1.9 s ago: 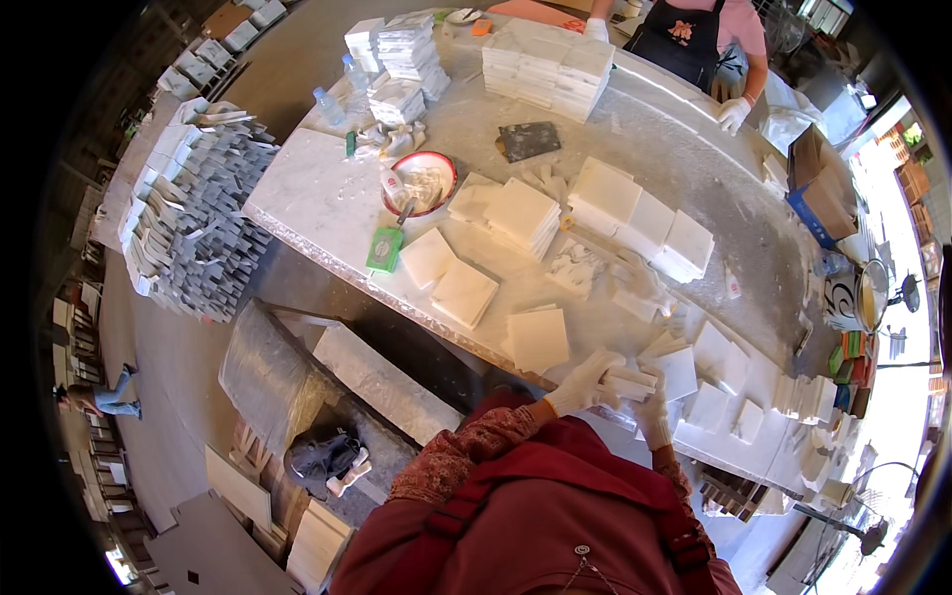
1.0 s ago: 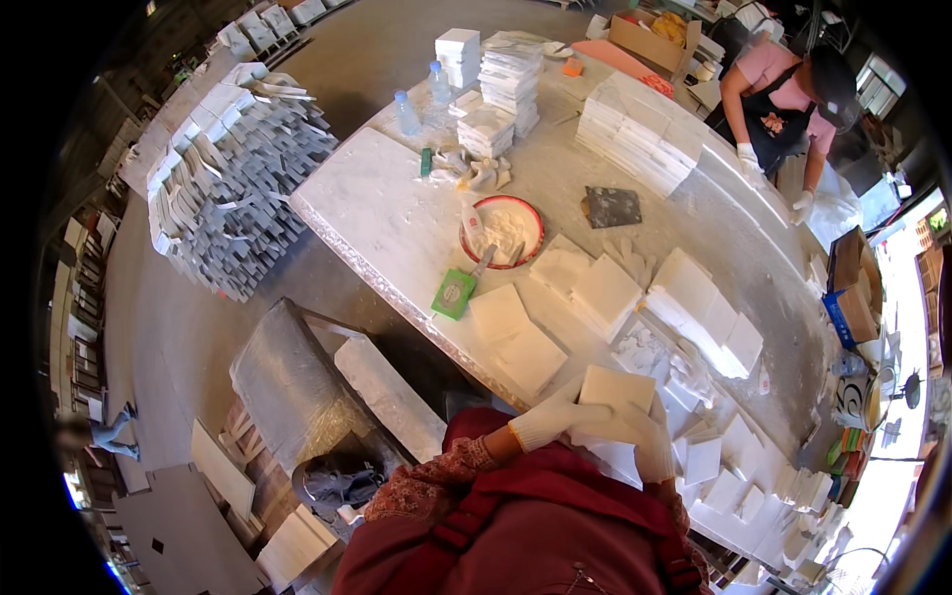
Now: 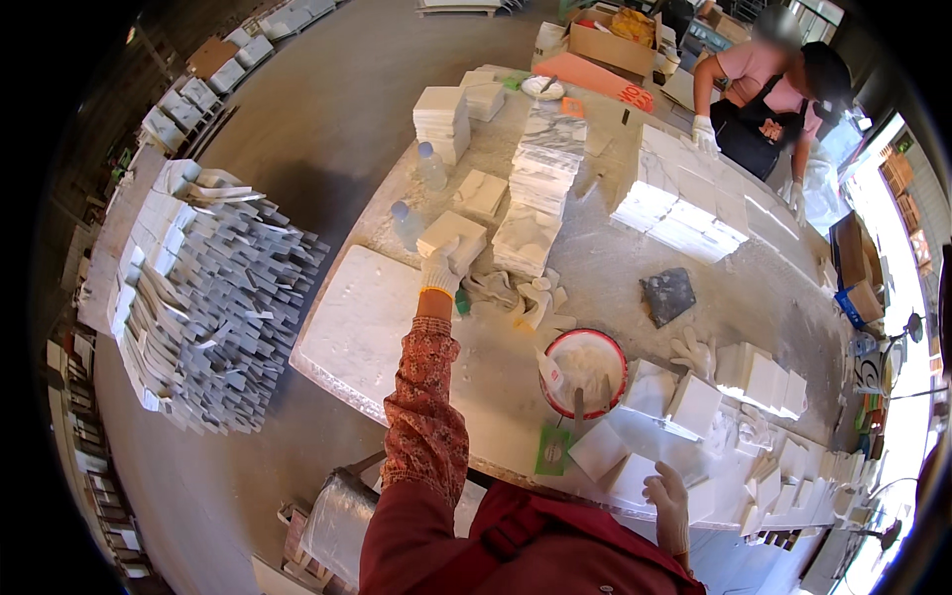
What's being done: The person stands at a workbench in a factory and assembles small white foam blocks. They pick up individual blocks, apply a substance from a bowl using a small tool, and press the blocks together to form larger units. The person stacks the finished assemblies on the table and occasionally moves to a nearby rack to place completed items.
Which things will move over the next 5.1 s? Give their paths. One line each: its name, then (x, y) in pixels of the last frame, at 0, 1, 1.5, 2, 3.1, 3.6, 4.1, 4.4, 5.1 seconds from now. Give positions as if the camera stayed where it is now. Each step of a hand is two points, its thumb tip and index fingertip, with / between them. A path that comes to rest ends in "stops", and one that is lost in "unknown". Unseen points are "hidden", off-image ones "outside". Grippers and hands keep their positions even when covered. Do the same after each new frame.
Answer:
stack of white square tiles: (452, 241) (471, 189) (452, 189) (503, 205) hidden hidden hidden hidden hidden
stack of white square tiles: (697, 500) (697, 500) (697, 500) (697, 500) (694, 499) (707, 494) (702, 500) (702, 494) (778, 552)
left hand: (453, 236)/(451, 234) (470, 185)/(465, 180) (455, 190)/(458, 198) (449, 197)/(450, 185) (682, 494)/(666, 491) (687, 502)/(698, 466) (688, 510)/(711, 466) (685, 499)/(708, 473) (762, 557)/(768, 542)
right hand: (654, 481)/(656, 466) (649, 482)/(653, 472) (638, 496)/(644, 485) (686, 531)/(689, 531) (698, 510)/(685, 504) (691, 508)/(712, 485) (676, 509)/(720, 480) (681, 505)/(710, 478) (774, 560)/(778, 549)

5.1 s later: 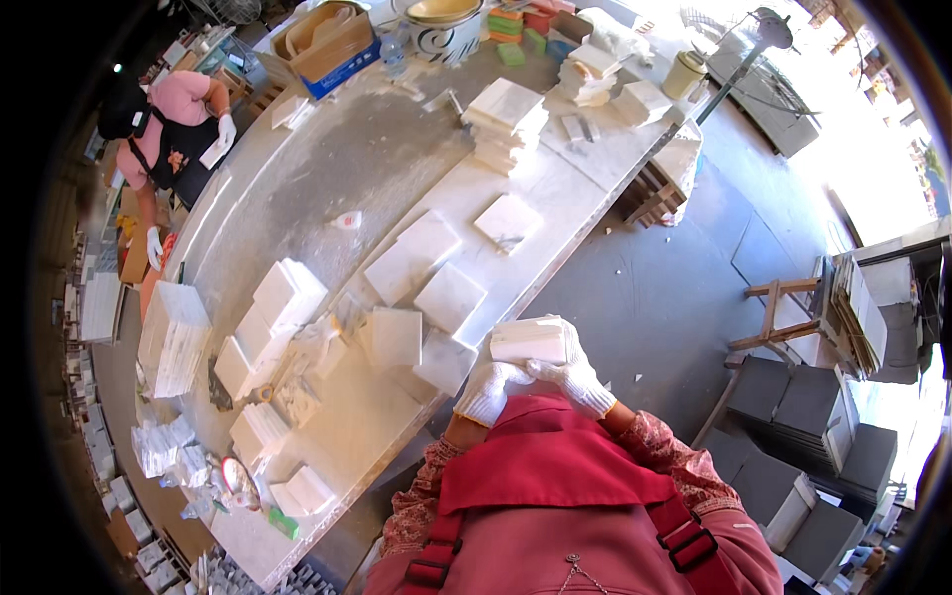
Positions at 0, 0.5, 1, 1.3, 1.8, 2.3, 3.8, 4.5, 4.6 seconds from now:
stack of white square tiles: (530, 342) (614, 221) (625, 87) (600, 53) (609, 45) (655, 72) (584, 70) stops
thin white square sheets: (593, 61) (593, 61) (593, 61) (593, 61) (593, 61) (593, 69) (492, 85) stops
small orange tool: hidden (577, 69) (577, 69) (577, 69) (577, 69) hidden (538, 80) hidden hidden
left hand: (528, 367)/(523, 334) (609, 231)/(609, 219) (544, 176)/(544, 178) (534, 217)/(527, 222) (610, 115)/(577, 95) (608, 82)/(587, 50) (547, 70)/(545, 74) (633, 139)/(615, 133) (626, 144)/(608, 138)
right hand: (531, 364)/(546, 322) (628, 205)/(622, 207) (631, 73)/(625, 85) (603, 38)/(600, 51) (618, 31)/(611, 43) (665, 60)/(657, 69) (599, 61)/(601, 54) (632, 74)/(634, 73) (632, 73)/(634, 71)

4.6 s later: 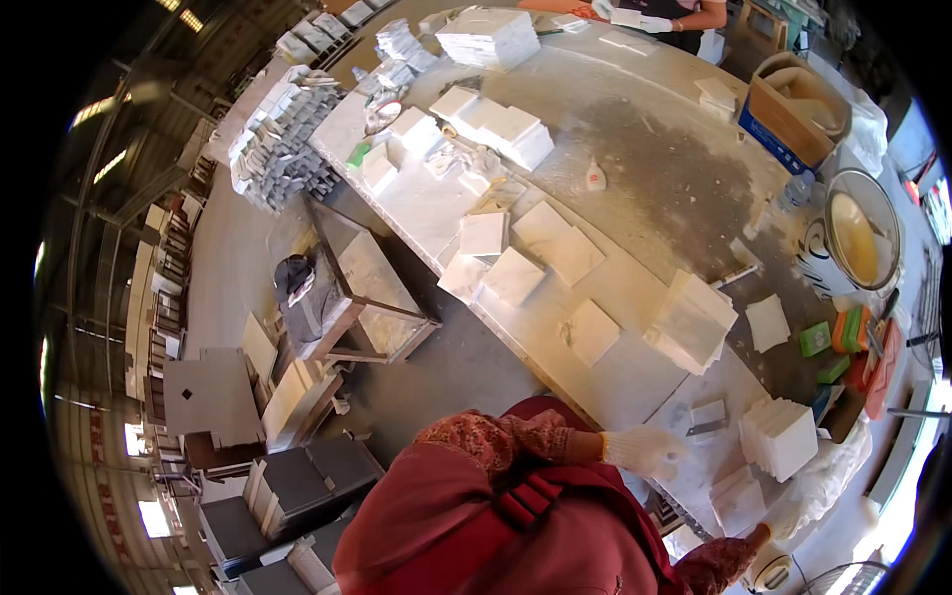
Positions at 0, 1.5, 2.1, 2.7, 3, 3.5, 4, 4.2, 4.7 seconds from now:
stack of white square tiles: (483, 234) (483, 234) (480, 234) (447, 216) (417, 209) (408, 215) stops
small stack of white tiles: (463, 275) (463, 275) (463, 275) (463, 275) (463, 275) (465, 283) (445, 262) (422, 227) (421, 195)
left hand: (671, 474)/(686, 454) (441, 234)/(430, 193) (487, 239)/(486, 224) (447, 239)/(449, 236) (421, 229)/(421, 224) (419, 218)/(426, 204) (425, 216)/(450, 230) (433, 197)/(456, 229) (423, 157)/(455, 189)
right hand: (792, 492)/(796, 495) (482, 307)/(492, 311) (483, 256)/(489, 265) (456, 238)/(476, 255) (428, 233)/(447, 245) (446, 290)/(477, 295) (426, 263)/(460, 273) (402, 241)/(439, 238) (448, 300)/(457, 288)

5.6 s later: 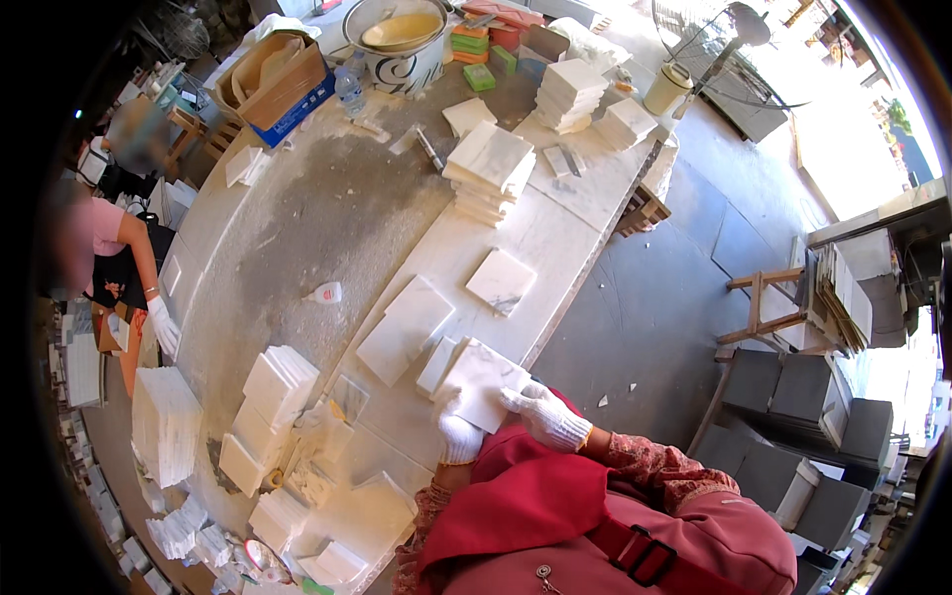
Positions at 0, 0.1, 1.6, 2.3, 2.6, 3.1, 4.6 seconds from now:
small stack of white tiles: (482, 385) (512, 349) hidden hidden hidden hidden hidden
stack of white marble tiles: (439, 366) (439, 366) (439, 366) (451, 388) (450, 388) (446, 406) (446, 413)
left hand: (446, 389)/(481, 370) (483, 367)/(495, 348) (436, 425)/(422, 418) (460, 398)/(437, 405) (456, 403)/(433, 398) (447, 422)/(418, 408) (452, 418)/(427, 401)
right hand: (505, 392)/(490, 385) (531, 361)/(517, 355) (511, 315)/(505, 305) (467, 382)/(478, 361) (459, 379)/(470, 357) (469, 405)/(455, 377) (466, 408)/(455, 378)

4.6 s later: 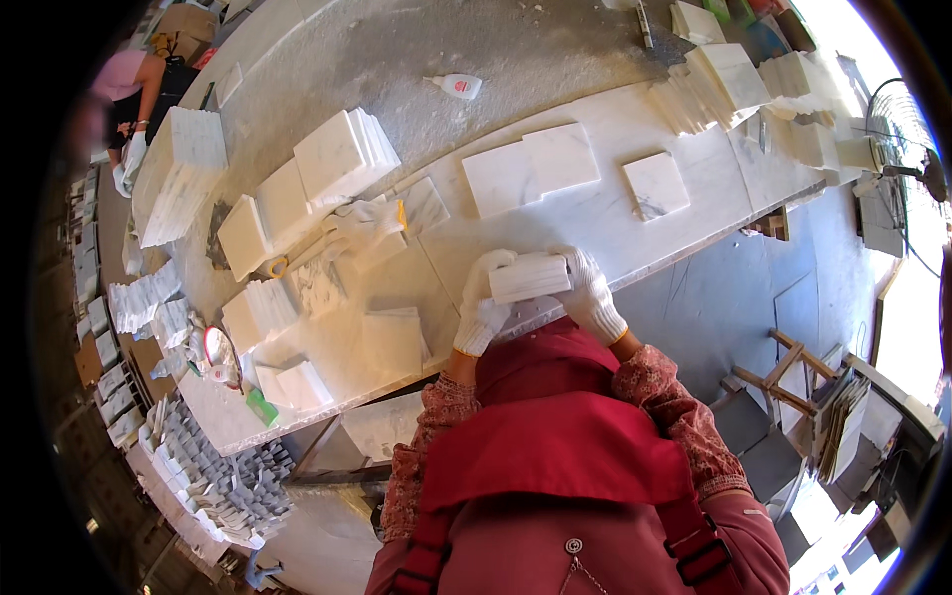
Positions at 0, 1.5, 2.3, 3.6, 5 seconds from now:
stack of white marble tiles: (530, 278) (533, 267) (528, 263) (458, 316) (534, 265)
left hand: (524, 285)/(509, 254) (493, 278)/(490, 272) (399, 318)/(415, 300) (411, 333)/(446, 307) (537, 291)/(515, 241)
right hand: (546, 285)/(555, 247) (543, 338)/(544, 299) (511, 298)/(543, 241) (443, 357)/(455, 301) (542, 288)/(555, 245)

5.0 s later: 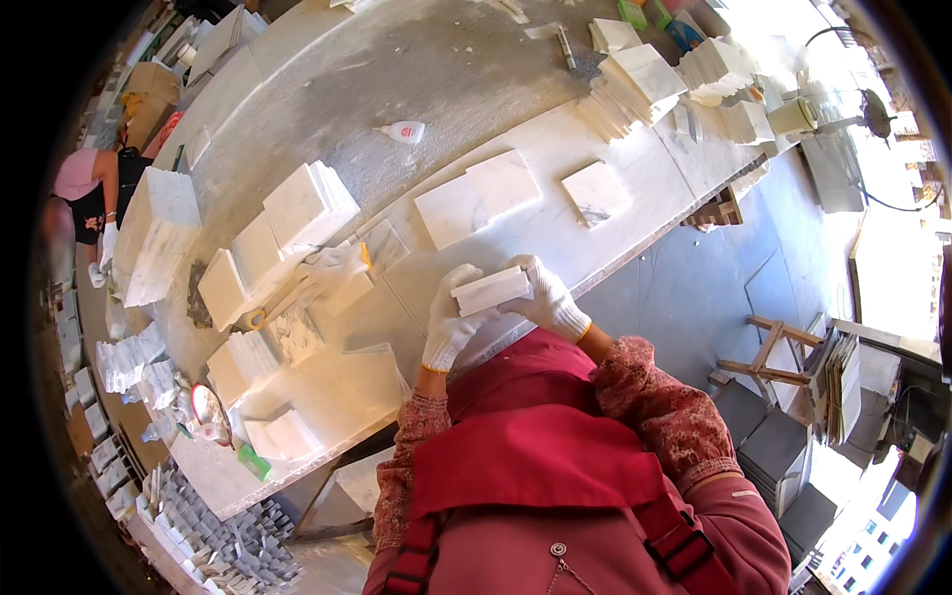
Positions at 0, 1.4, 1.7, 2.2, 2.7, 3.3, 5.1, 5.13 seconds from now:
stack of white marble tiles: (491, 290) (486, 301) (504, 300) (493, 297) (498, 281) (509, 264) hidden hidden
left hand: (498, 314)/(470, 270) (508, 313)/(451, 274) (498, 311)/(468, 277) (511, 312)/(442, 271) (515, 302)/(470, 264) (523, 280)/(461, 234) (394, 398)/(372, 403) (382, 408)/(358, 415)
right hand: (502, 310)/(508, 267) (488, 281)/(485, 271) (464, 226)/(441, 189) (496, 278)/(477, 256) (513, 296)/(505, 248) (517, 271)/(520, 224) (770, 126)/(771, 118) (772, 121)/(773, 116)

